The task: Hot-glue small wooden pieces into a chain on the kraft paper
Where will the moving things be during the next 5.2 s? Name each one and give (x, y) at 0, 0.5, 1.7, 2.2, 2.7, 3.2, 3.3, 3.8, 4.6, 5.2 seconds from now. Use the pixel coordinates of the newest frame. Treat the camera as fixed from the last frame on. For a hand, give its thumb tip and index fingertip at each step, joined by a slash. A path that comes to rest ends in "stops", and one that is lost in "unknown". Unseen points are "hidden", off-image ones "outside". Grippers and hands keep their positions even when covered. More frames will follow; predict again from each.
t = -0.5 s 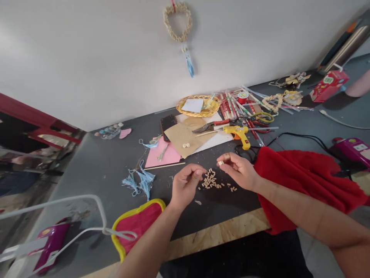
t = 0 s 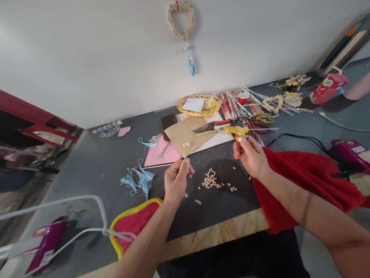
small glued wooden bundle: (239, 140) (219, 171) (217, 180) (218, 181) (218, 183) (216, 180) stops
left hand: (189, 160)/(192, 169) (216, 178)/(220, 174) (217, 180)/(218, 186) (217, 181)/(220, 182) (218, 186)/(220, 187) (216, 181)/(217, 186) (216, 180)/(217, 186) (215, 178)/(217, 183) (216, 179)/(218, 181) (218, 181)/(216, 185)
right hand: (240, 139)/(238, 142) (219, 175)/(217, 172) (217, 185)/(214, 181) (218, 189)/(213, 177) (220, 186)/(217, 186) (219, 186)/(214, 180) (219, 184)/(214, 179) (220, 180)/(214, 177) (219, 181)/(215, 179) (219, 183)/(218, 182)

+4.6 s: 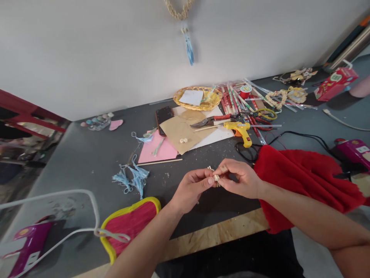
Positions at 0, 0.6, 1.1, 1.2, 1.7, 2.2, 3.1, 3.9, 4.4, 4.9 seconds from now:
left hand: (215, 180)/(218, 181) (217, 181)/(216, 185) (216, 180)/(217, 180) (216, 180)/(217, 179) (216, 182)/(217, 178) (217, 181)/(218, 180) (216, 183)/(216, 184) (218, 188)/(214, 183) (218, 181)/(216, 179) (214, 179)/(216, 175)
right hand: (219, 182)/(214, 180) (218, 184)/(218, 183) (217, 183)/(214, 178) (218, 180)/(215, 177) (218, 182)/(214, 176) (219, 182)/(213, 178) (217, 185)/(217, 180) (216, 190)/(216, 186) (218, 181)/(216, 179) (218, 178)/(218, 175)

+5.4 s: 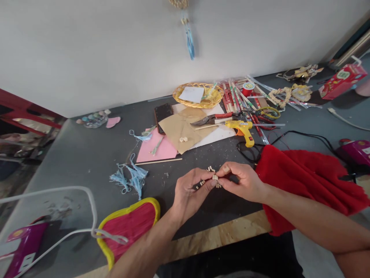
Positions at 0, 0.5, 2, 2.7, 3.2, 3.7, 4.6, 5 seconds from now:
small glued wooden bundle: (215, 178) (215, 176) (216, 177) (216, 178) (216, 179) (216, 177) (218, 177) (221, 169)
left hand: (215, 182)/(216, 179) (215, 181)/(216, 179) (215, 181)/(216, 177) (214, 179)/(215, 180) (214, 179)/(215, 182) (216, 177)/(215, 179) (218, 179)/(215, 182) (197, 165)/(198, 172)
right hand: (218, 181)/(218, 180) (218, 181)/(217, 180) (218, 180)/(216, 177) (218, 180)/(214, 179) (217, 181)/(214, 182) (218, 182)/(214, 174) (219, 179)/(215, 176) (223, 172)/(220, 169)

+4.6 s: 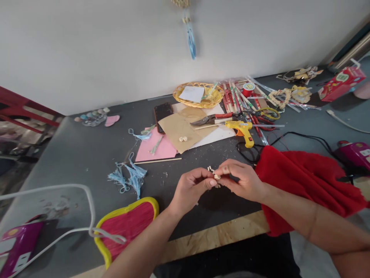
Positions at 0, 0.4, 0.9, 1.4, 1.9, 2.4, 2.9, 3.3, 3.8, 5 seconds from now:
small glued wooden bundle: (217, 177) (188, 193) (139, 160) (153, 156) (145, 160) (142, 159) (148, 130) (149, 129) (156, 152) (253, 165)
left hand: (217, 180)/(214, 182) (196, 165)/(197, 172) (204, 174)/(207, 174) (205, 172)/(209, 173) (206, 172)/(210, 174) (208, 172)/(211, 173) (209, 173)/(212, 173) (210, 172)/(212, 173) (202, 167)/(206, 165) (195, 156)/(200, 151)
right hand: (218, 179)/(214, 176) (222, 173)/(219, 169) (194, 139)/(193, 135) (191, 140)/(188, 138) (186, 142)/(184, 139) (181, 143)/(179, 137) (179, 120)/(179, 119) (178, 119)/(178, 120) (207, 131)/(207, 127) (232, 149)/(230, 146)

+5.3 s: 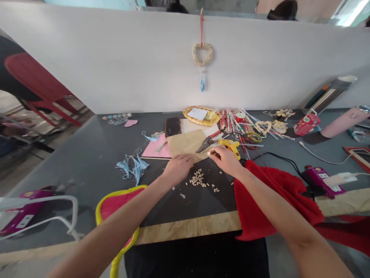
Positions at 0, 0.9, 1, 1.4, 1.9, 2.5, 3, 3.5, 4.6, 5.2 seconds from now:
small glued wooden bundle: (209, 154) (177, 153) stops
brown kraft paper sheet: (187, 145) (191, 150) (191, 150) (191, 150) (190, 145) (194, 143) (194, 143) (194, 143) (194, 140) (187, 141)
red-handled pruning shears: (209, 141) (211, 143) (212, 143) (213, 143) (214, 140) (216, 137) stops
yellow hot glue gun: (231, 146) (231, 146) (231, 146) (231, 146) (231, 146) (231, 146) (231, 146) (231, 146) (246, 139) (237, 146)
left hand: (192, 165)/(195, 162) (179, 132)/(175, 122) (179, 132)/(175, 120) (171, 132)/(168, 118) (186, 158)/(187, 148) (193, 171)/(192, 162) (197, 169)/(200, 163) (214, 165)/(215, 168) (198, 156)/(202, 153) (178, 155)/(182, 157)
right hand: (210, 155)/(208, 154) (214, 144)/(209, 140) (216, 145)/(212, 141) (216, 145)/(215, 141) (220, 140)/(218, 137) (224, 133)/(227, 115) (231, 169)/(229, 156) (219, 186)/(211, 167) (250, 151)/(253, 143) (243, 154)/(243, 147)

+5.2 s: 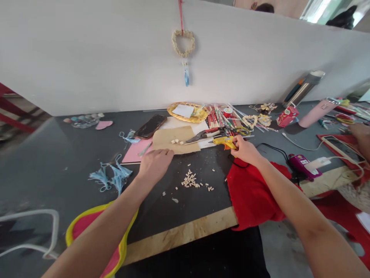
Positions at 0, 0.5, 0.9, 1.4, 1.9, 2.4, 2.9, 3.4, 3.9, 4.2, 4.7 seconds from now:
brown kraft paper sheet: (175, 141) (163, 153) (162, 153) (161, 154) (161, 154) (161, 154) (157, 158) (156, 161) (157, 156) (156, 154) (151, 155)
red-handled pruning shears: (205, 134) (205, 134) (205, 134) (219, 101) (203, 104) (194, 112) stops
left hand: (165, 157)/(170, 158) (148, 175)/(159, 173) (149, 179)/(160, 174) (149, 179)/(159, 174) (151, 178)/(161, 174) (150, 180)/(160, 175) (142, 186)/(152, 184) (153, 185)/(162, 179) (158, 177)/(166, 172) (169, 171)/(177, 165) (187, 157)/(188, 153)
right hand: (233, 149)/(233, 142) (229, 133)/(229, 133) (208, 124)/(208, 119) (228, 113)/(231, 111) (212, 112)/(215, 109) (203, 107)/(204, 108) (199, 148)/(198, 146) (201, 169)/(188, 166) (195, 177)/(191, 175) (220, 146)/(223, 151) (228, 142)/(226, 139)

